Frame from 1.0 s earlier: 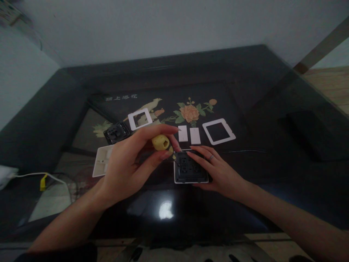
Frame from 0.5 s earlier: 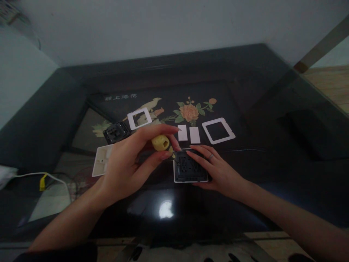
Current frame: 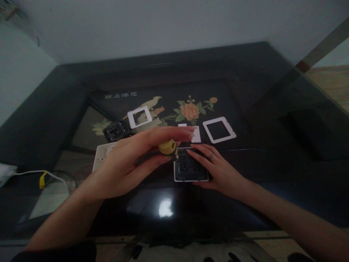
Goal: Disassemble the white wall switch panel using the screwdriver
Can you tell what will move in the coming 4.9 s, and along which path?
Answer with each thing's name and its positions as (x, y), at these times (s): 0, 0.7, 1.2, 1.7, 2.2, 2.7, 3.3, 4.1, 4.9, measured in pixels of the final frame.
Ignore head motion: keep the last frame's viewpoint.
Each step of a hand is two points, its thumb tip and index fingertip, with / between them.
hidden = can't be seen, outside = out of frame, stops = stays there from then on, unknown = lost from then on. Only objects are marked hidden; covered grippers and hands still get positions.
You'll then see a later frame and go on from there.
yellow and black screwdriver: (170, 148) (169, 146) (173, 140) (171, 137) (169, 142) (171, 138) (174, 141) (175, 150) (175, 141)
left hand: (170, 156)/(190, 135) (175, 159)/(186, 125) (174, 149)/(191, 119) (175, 145)/(197, 112) (168, 150)/(191, 111) (169, 148)/(193, 109) (174, 149)/(197, 116) (190, 160)/(201, 144) (177, 152)/(198, 118)

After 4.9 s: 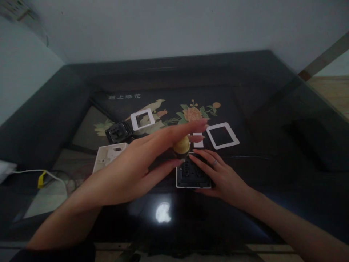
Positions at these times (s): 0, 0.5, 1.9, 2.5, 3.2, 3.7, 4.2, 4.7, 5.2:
yellow and black screwdriver: (182, 148) (183, 148) hidden (183, 152) (180, 159) (175, 155) (177, 157) (155, 121) (170, 129)
left hand: (183, 158)/(208, 126) (178, 156)/(208, 130) (193, 164)/(204, 144) (188, 158)/(206, 142) (180, 163)/(210, 138) (179, 162)/(200, 131) (179, 163)/(204, 137) (160, 126)/(158, 113) (166, 130)/(170, 121)
right hand: (196, 185)/(188, 156) (197, 185)/(188, 155) (196, 186)/(190, 157) (197, 186)/(190, 157) (197, 185)/(189, 156) (197, 185)/(188, 157) (197, 185)/(189, 157) (196, 190)/(189, 157) (199, 186)/(187, 165)

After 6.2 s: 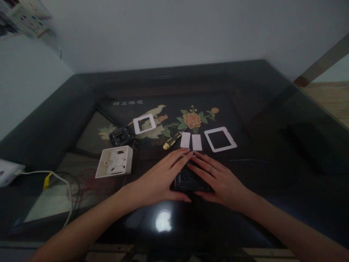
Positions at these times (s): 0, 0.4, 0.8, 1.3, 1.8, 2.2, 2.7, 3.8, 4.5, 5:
black double switch module: (190, 177) (190, 178) (189, 176) (189, 175) (196, 171) (193, 167) (195, 171) (203, 171) (198, 165) (195, 176)
left hand: (189, 197)/(195, 155) (187, 193)/(194, 158) (190, 190)/(192, 159) (184, 175)/(192, 161) (189, 186)/(189, 163) (186, 177)/(187, 161) (185, 180)/(185, 168) (174, 167)/(179, 167) (174, 166)/(177, 156) (184, 181)/(186, 175)
right hand: (196, 188)/(188, 167) (195, 190)/(188, 166) (197, 188)/(187, 165) (205, 176)/(190, 168) (208, 166)/(201, 170) (204, 176)/(197, 160) (204, 177)/(201, 165) (218, 165)/(207, 158) (210, 167)/(205, 157) (205, 175)/(202, 168)

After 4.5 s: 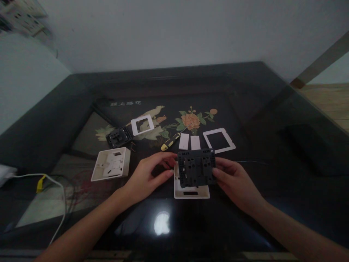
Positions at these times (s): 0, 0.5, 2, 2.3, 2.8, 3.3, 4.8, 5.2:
black double switch module: (196, 168) (193, 180) (163, 150) (163, 145) (196, 186) (177, 172) (168, 175) (169, 190)
white rectangular rocker cover: (195, 143) (195, 143) (195, 143) (195, 143) (195, 143) (195, 143) (190, 170) (181, 182)
left hand: (172, 168)/(176, 159) (183, 184)/(184, 178) (146, 158)/(151, 151) (148, 153)/(151, 148) (171, 181)/(184, 178) (174, 167)/(179, 155) (178, 201)/(169, 146) (181, 215)/(172, 156)
right hand: (209, 170)/(204, 159) (204, 178)/(200, 170) (144, 163)/(141, 159) (179, 151)/(175, 152) (205, 179)/(197, 159) (193, 164)/(185, 146) (192, 188)/(192, 152) (182, 200)/(180, 163)

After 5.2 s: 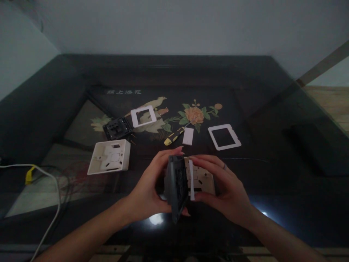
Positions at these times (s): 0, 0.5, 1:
left hand: (189, 214)/(180, 151) (190, 224)/(183, 153) (193, 220)/(186, 155)
right hand: (191, 198)/(190, 159) (189, 204)/(186, 165) (191, 206)/(192, 166)

